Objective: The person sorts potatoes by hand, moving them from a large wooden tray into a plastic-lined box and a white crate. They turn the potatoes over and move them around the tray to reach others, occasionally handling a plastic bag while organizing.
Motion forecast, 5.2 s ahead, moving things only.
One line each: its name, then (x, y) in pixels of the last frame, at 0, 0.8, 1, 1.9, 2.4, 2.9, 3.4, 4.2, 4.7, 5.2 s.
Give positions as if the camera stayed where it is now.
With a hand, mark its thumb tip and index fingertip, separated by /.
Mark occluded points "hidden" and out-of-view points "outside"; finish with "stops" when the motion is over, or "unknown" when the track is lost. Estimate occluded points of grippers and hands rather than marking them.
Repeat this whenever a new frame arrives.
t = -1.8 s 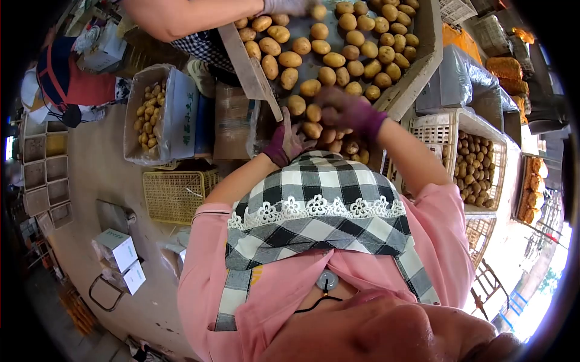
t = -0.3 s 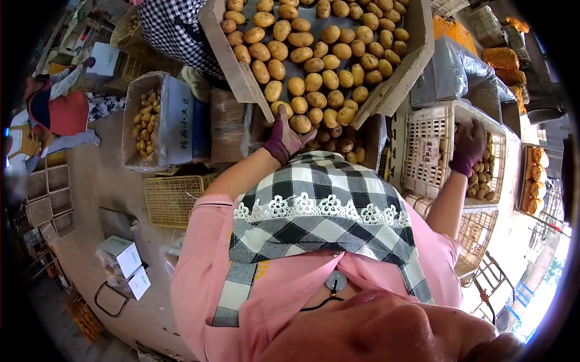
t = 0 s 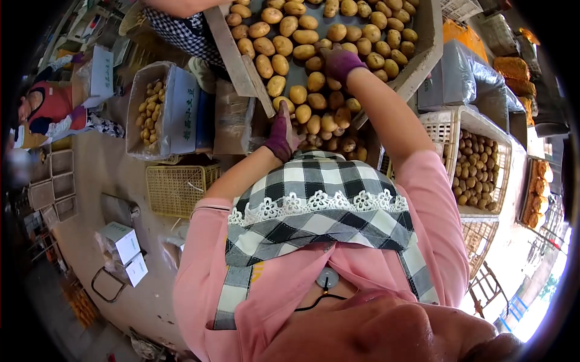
round yellow potato: hidden hidden hidden hidden (313, 157) (319, 151) (358, 165) hidden hidden hidden
left hand: (281, 101)/(295, 110) (286, 90)/(309, 108) (284, 92)/(300, 109) (282, 124)/(289, 122) (307, 93)/(313, 106) (309, 83)/(312, 97) (320, 88)/(315, 105) (283, 80)/(281, 96) (249, 136)/(253, 124) (219, 242)/(216, 242)
right hand: (331, 65)/(319, 45) (433, 102)/(435, 85) (350, 103)/(351, 92) (308, 121)/(300, 104) (344, 143)/(342, 133) (320, 161)/(319, 136) (360, 159)/(356, 153) (430, 127)/(458, 126) (341, 93)/(342, 65) (365, 82)/(369, 60)

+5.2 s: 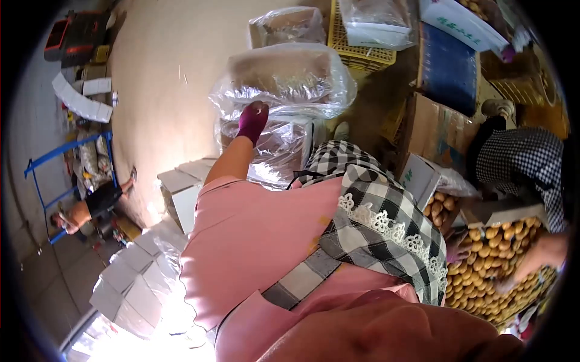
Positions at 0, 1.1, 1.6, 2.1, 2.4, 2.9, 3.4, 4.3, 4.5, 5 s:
white cardboard box with clear plastic liner: (283, 81) (279, 85) (286, 87) (403, 129) (414, 143) (430, 213) (436, 207) (421, 223) stops
left hand: (267, 108)/(262, 103) (332, 88)/(316, 90) (312, 84)/(298, 83) (409, 190)/(406, 178) (409, 214)/(410, 202) (404, 263)/(405, 257) (442, 183)/(448, 185) (482, 240)/(475, 237) (471, 225)/(451, 226) (472, 209)/(444, 219)
right hand: (456, 228)/(470, 229) (447, 255)/(455, 263) (444, 250)/(456, 251) (451, 215)/(462, 216) (456, 213)/(464, 209) (456, 213)/(463, 209) (453, 222)/(462, 217) (474, 281)/(469, 288) (481, 223)/(488, 236) (463, 256)/(467, 270)

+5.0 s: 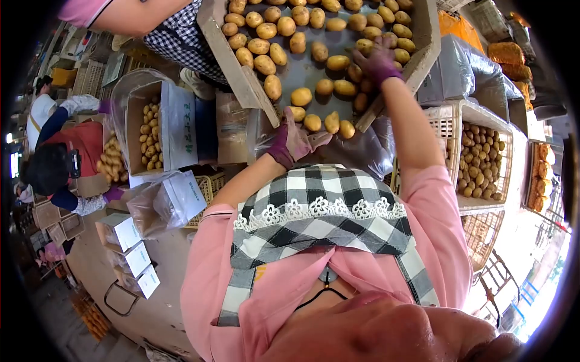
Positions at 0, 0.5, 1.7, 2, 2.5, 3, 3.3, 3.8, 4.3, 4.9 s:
left hand: (284, 106)/(315, 117) (281, 108)/(312, 116) (296, 120)/(307, 124) (282, 111)/(310, 116) (279, 114)/(303, 119) (276, 113)/(309, 120) (278, 116)/(303, 123) (275, 114)/(297, 118) (269, 122)/(297, 125) (286, 120)/(300, 109)
right hand: (354, 52)/(372, 33) (386, 27)/(392, 25) (363, 59)/(372, 56) (287, 111)/(292, 83) (308, 121)/(294, 100) (302, 84)/(314, 57) (320, 135)/(312, 118) outside (327, 94)/(304, 78) (282, 125)/(276, 105)

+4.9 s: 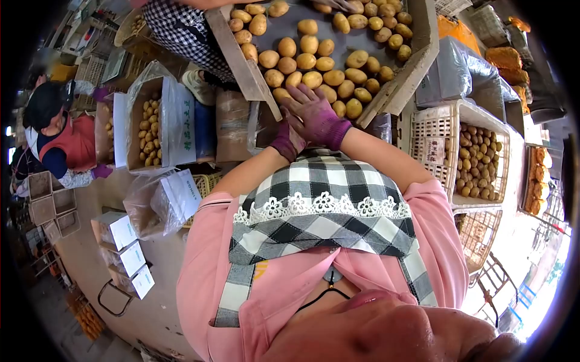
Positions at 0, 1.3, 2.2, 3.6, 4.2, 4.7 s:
left hand: (293, 114)/(305, 104) (281, 106)/(305, 114) (281, 106)/(308, 111) (280, 109)/(309, 120) (283, 109)/(312, 126) (292, 124)/(300, 122)
right hand: (289, 118)/(284, 98) (319, 92)/(316, 79) (293, 105)/(296, 89) (370, 61)/(370, 51) (476, 109)/(480, 107) (337, 60)/(343, 35)

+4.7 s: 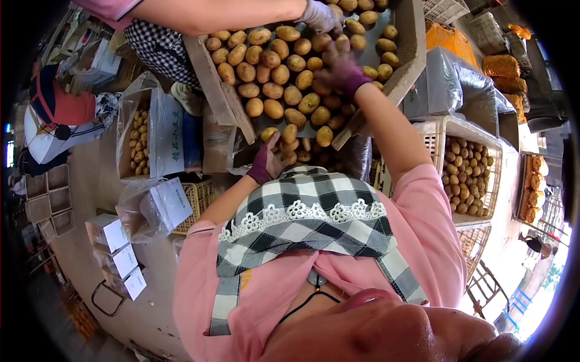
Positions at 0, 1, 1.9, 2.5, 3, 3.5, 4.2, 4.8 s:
yellow-brown potato: hidden hidden hidden (292, 133) (410, 127) (391, 118) (399, 119) hidden
left hand: (275, 140)/(285, 136) (273, 120)/(301, 132) (269, 123)/(301, 135) (271, 125)/(296, 135) (274, 137)/(282, 138) (270, 126)/(293, 142) stops
right hand: (322, 75)/(330, 49) (299, 96)/(316, 75) (400, 107)/(408, 89) (284, 144)/(294, 123) (413, 125)/(413, 113) (400, 111)/(388, 100) (405, 111)/(391, 108) (305, 45)/(320, 29)

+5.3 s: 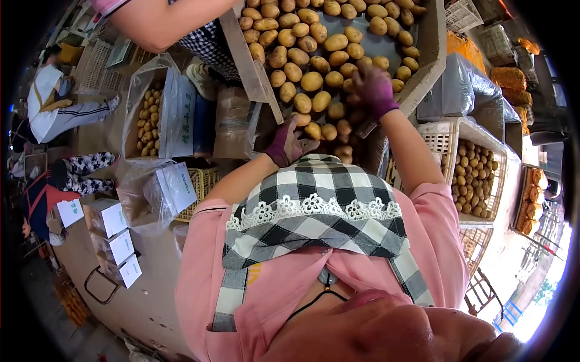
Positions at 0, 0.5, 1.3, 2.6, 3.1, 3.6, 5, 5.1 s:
yellow-brown potato: hidden hidden hidden hidden hidden hidden (420, 106) (482, 146)
left hand: (295, 115)/(308, 121) (303, 123)/(309, 122) (296, 127)/(305, 126) (288, 105)/(313, 115) (285, 111)/(303, 120) (291, 113)/(306, 121) (291, 106)/(319, 124) (291, 105)/(317, 122)
right hand: (344, 86)/(348, 69) (355, 83)/(361, 73) (325, 98)/(319, 82) (452, 129)/(460, 119) (285, 104)/(279, 84) (356, 51)/(374, 43) (412, 104)/(418, 96) (467, 137)/(474, 135)

